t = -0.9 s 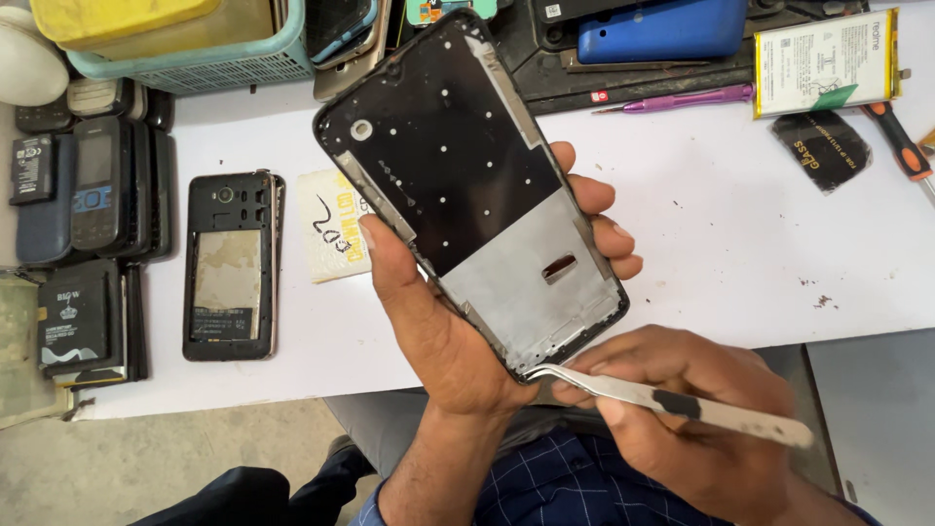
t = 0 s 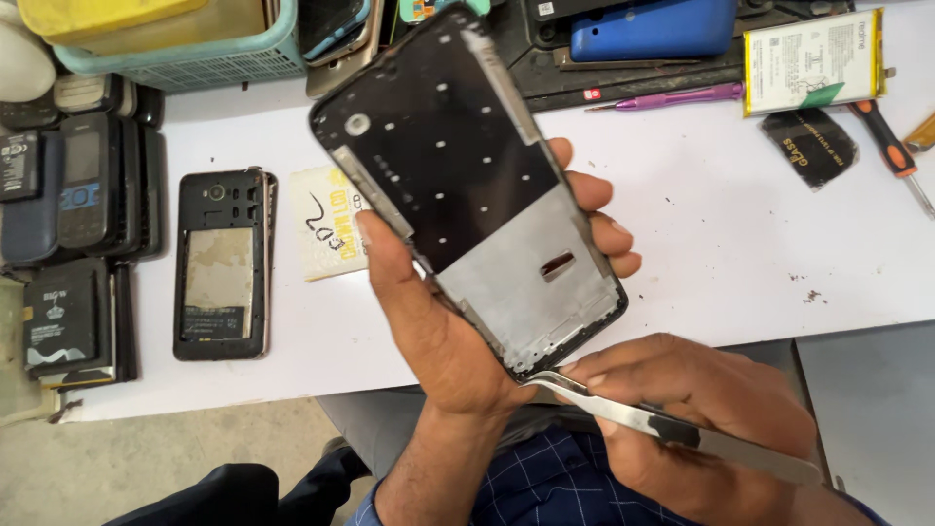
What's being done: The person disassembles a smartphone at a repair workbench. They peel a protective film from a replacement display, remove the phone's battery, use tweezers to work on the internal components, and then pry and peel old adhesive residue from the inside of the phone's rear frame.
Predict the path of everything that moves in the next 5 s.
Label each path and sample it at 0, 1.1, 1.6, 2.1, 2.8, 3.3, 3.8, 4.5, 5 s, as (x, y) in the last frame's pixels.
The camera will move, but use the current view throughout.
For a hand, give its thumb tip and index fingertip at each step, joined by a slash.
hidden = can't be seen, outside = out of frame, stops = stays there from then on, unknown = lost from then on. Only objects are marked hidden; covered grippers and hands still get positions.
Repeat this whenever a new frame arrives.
black and silver smartphone frame: (467, 194) (448, 220) (444, 225) (448, 229) (456, 236) (455, 235) (444, 225) (493, 218) (523, 242)
curved metal tweezers: (665, 427) (613, 446) (596, 447) (611, 459) (631, 439) (631, 425) (725, 410) (709, 276) (772, 215)
left hand: (355, 232)/(545, 183) (331, 268)/(491, 175) (333, 272)/(477, 183) (337, 274)/(484, 170) (349, 280)/(502, 181) (352, 277)/(506, 180) (345, 280)/(488, 161) (518, 240)/(510, 169) (550, 291)/(561, 255)
right hand: (619, 426)/(609, 382) (568, 426)/(583, 411) (548, 424)/(571, 408) (563, 424)/(593, 411) (581, 410)/(594, 400) (580, 406)/(590, 395) (667, 380)/(662, 342) (648, 279)/(646, 225) (693, 227)/(697, 171)

